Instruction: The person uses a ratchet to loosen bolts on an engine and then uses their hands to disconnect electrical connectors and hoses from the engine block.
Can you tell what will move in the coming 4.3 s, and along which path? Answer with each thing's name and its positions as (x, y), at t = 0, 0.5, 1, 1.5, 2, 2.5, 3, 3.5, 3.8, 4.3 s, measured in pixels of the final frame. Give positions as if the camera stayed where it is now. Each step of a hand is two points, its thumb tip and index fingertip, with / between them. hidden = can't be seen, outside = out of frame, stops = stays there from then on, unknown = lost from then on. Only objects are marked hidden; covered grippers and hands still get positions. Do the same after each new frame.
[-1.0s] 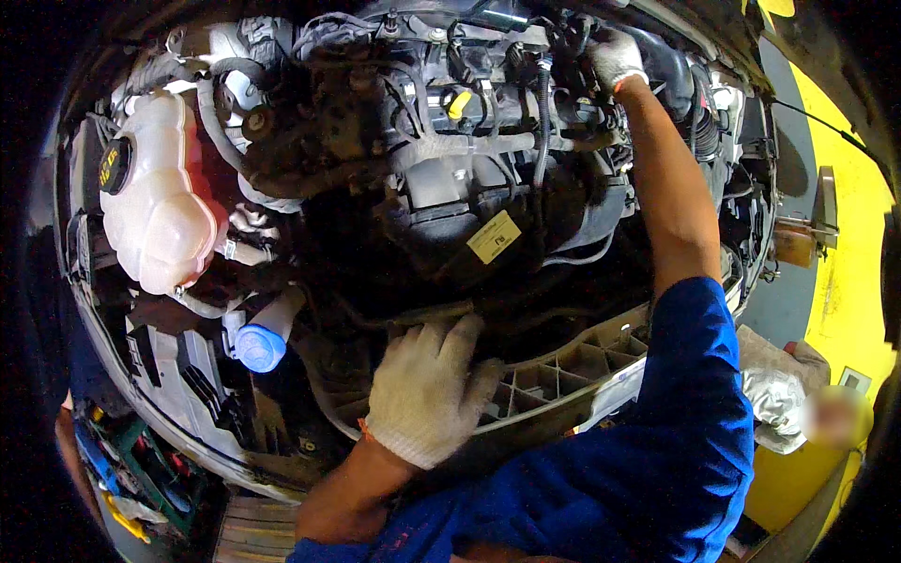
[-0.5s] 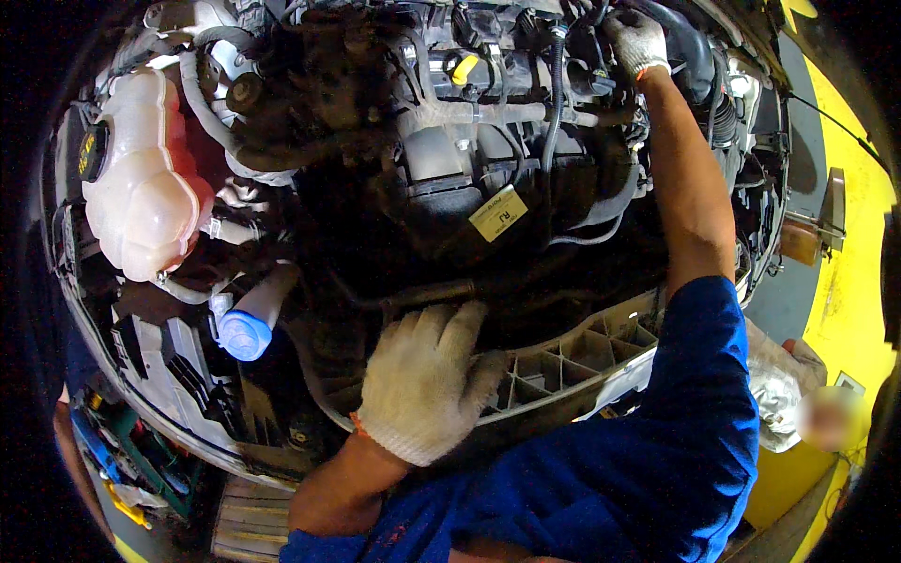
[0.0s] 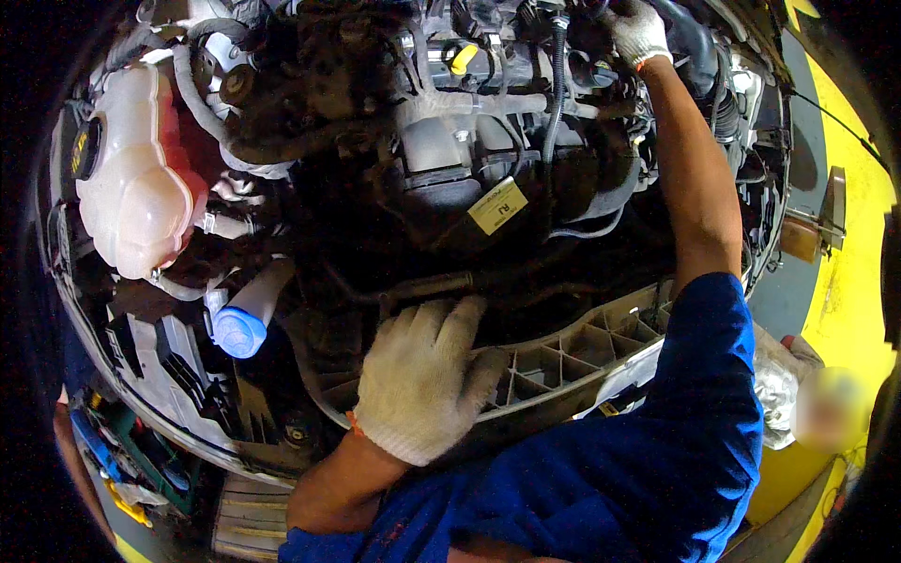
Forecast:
left hand: (492, 359)/(471, 303) (502, 367)/(479, 309) (505, 381)/(488, 311) (506, 386)/(490, 313) (505, 378)/(487, 312) (505, 377)/(491, 312) (501, 370)/(481, 310) stops
right hand: (601, 5)/outside (610, 11)/(608, 2) (616, 3)/(619, 2) (615, 0)/outside outside (588, 10)/(597, 5) (601, 4)/(601, 1) (605, 20)/(606, 19) (594, 17)/(598, 15) (601, 20)/(593, 17)

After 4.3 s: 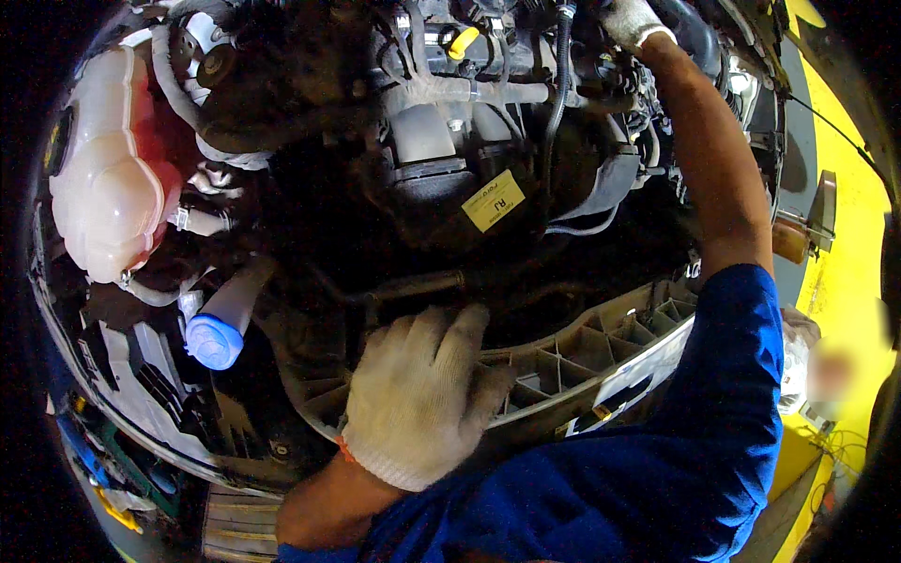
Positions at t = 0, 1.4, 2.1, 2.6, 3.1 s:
black engine hose with connector: hidden outside outside (587, 8) (588, 22)
left hand: (495, 377)/(474, 311) outside (609, 70)/(597, 47) (608, 68)/(589, 49) (626, 83)/(612, 73)
right hand: (601, 13)/(593, 10) (597, 20)/(599, 9) (603, 30)/(576, 1) (593, 16)/(596, 6) (602, 10)/outside

